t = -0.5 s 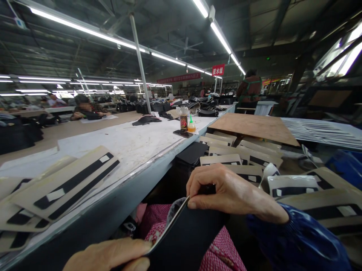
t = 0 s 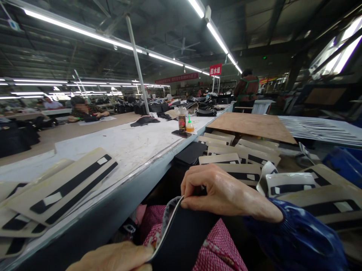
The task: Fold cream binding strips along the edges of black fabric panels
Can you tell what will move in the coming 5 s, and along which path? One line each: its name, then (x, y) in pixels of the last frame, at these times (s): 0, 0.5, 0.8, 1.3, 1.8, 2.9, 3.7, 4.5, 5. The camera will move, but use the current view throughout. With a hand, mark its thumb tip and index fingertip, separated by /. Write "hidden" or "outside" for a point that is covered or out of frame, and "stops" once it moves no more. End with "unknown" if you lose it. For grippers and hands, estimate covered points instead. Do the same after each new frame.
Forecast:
black fabric panel with cream backing: (184, 237) (171, 222) (165, 213) (175, 207) (179, 216) (183, 232) (173, 217) (185, 224) (189, 222)
right hand: (180, 202)/(188, 205) (185, 186)/(190, 192) (181, 178)/(190, 185) (181, 181)/(190, 188) (182, 184)/(189, 191) (178, 191)/(183, 197) (196, 232)/(165, 205) (187, 180)/(205, 187) (181, 182)/(200, 184)

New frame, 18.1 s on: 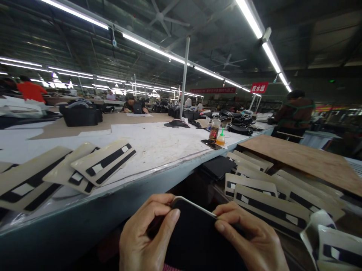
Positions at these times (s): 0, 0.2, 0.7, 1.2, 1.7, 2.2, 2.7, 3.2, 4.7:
cream backing piece with black stripes: (193, 205) (194, 205) (195, 205) (196, 204) (191, 203) (192, 199) (194, 200) (197, 203) (208, 211)
black fabric panel: (192, 237) (193, 238) (192, 239) (194, 238) (194, 237) (195, 233) (194, 234) (198, 231) (209, 232)
left hand: (172, 207)/(176, 224) (172, 207)/(176, 224) (174, 206)/(174, 225) (176, 204)/(175, 223) (170, 204)/(168, 216) (174, 201)/(172, 212) (175, 202)/(167, 217) (181, 201)/(180, 199) (197, 210)/(213, 209)
right hand: (215, 219)/(219, 233) (216, 217)/(220, 233) (216, 217)/(221, 235) (216, 219)/(221, 236) (215, 213)/(218, 229) (214, 208)/(217, 223) (214, 208)/(221, 224) (220, 212)/(222, 226) (214, 211)/(221, 226)

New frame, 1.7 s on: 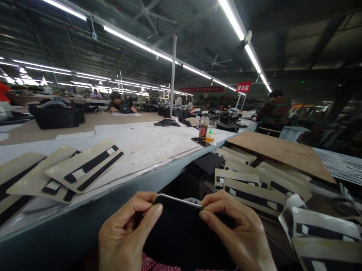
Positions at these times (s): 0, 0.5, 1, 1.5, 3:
cream backing piece with black stripes: (178, 200) (179, 197) (181, 197) (184, 200) (195, 206)
black fabric panel: (181, 233) (182, 230) (181, 230) (185, 227) (195, 226)
left hand: (157, 204)/(155, 216) (161, 201)/(159, 211) (162, 202)/(154, 217) (168, 199)/(167, 197) (184, 207)/(199, 204)

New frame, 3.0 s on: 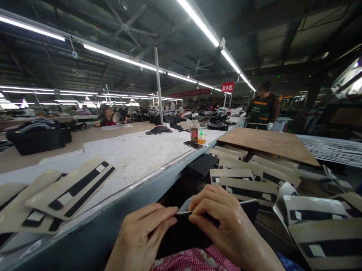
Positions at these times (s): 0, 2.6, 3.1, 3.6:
cream backing piece with black stripes: (183, 213) (186, 230) (191, 225) (189, 221)
black fabric panel: (184, 233) (198, 252) (201, 248) (200, 246)
right hand: (188, 211)/(194, 224) (203, 217)/(217, 218) (203, 215)/(217, 214) (201, 220)/(216, 220)

